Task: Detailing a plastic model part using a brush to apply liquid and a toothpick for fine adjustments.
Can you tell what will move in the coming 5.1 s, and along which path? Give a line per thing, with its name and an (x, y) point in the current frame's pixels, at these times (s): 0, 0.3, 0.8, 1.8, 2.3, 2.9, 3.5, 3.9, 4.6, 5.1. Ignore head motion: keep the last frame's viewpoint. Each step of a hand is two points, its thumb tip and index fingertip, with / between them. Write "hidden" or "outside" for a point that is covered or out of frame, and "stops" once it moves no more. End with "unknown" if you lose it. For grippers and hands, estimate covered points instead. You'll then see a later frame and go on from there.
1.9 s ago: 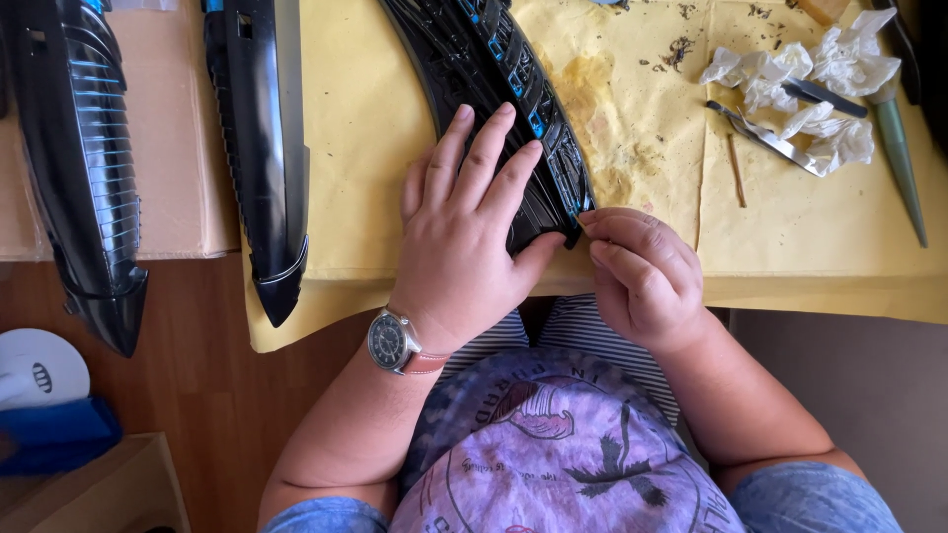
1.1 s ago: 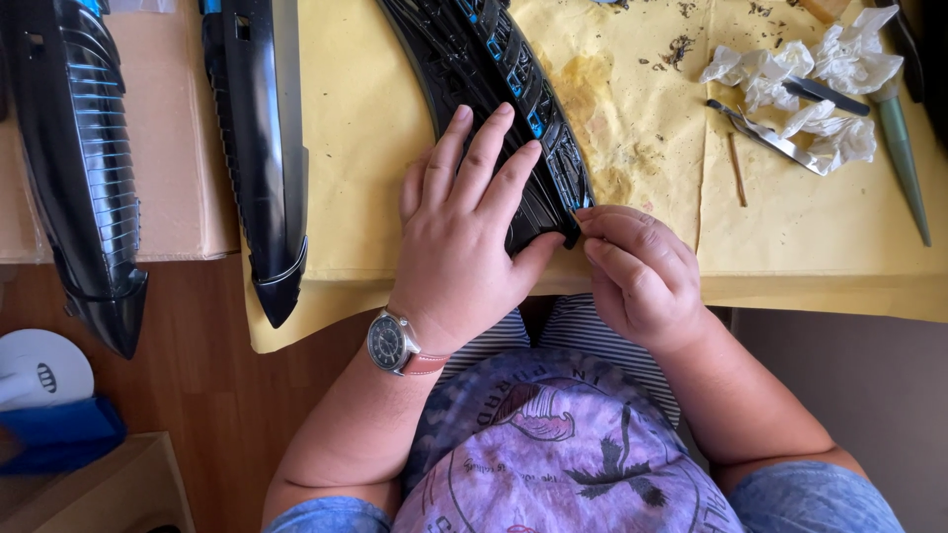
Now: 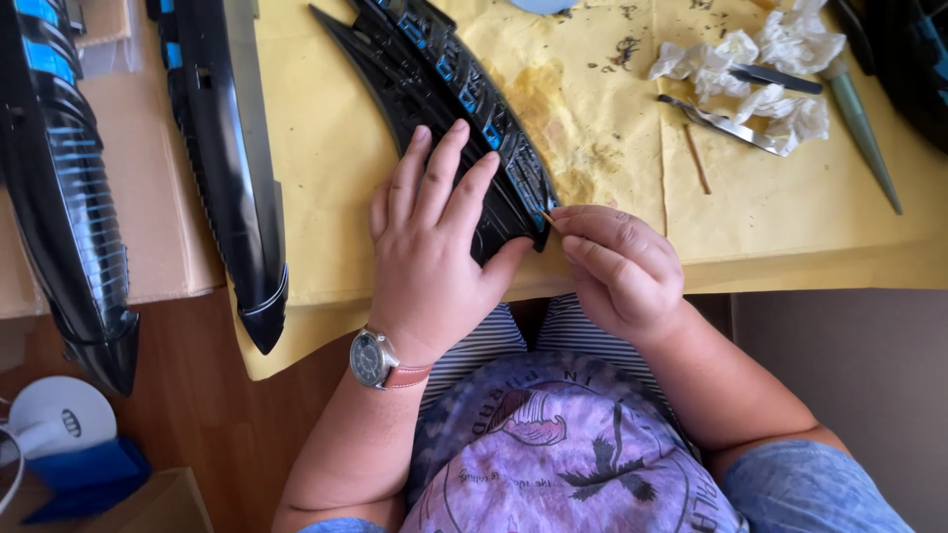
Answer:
long pale wooden toothpick: (572, 237) (639, 187) (659, 187) stops
short brown wooden toothpick: (696, 158) (696, 158) (695, 151) (591, 233) (570, 234) (566, 231) (571, 234) (571, 235) (567, 231) (565, 229)
right hand: (573, 251)/(571, 242) (642, 188)/(637, 193) (704, 162)/(710, 162) (582, 226)/(574, 226) (566, 224)/(557, 229) (565, 219)/(553, 227) (565, 223)/(554, 226) (577, 230)/(563, 232) stops

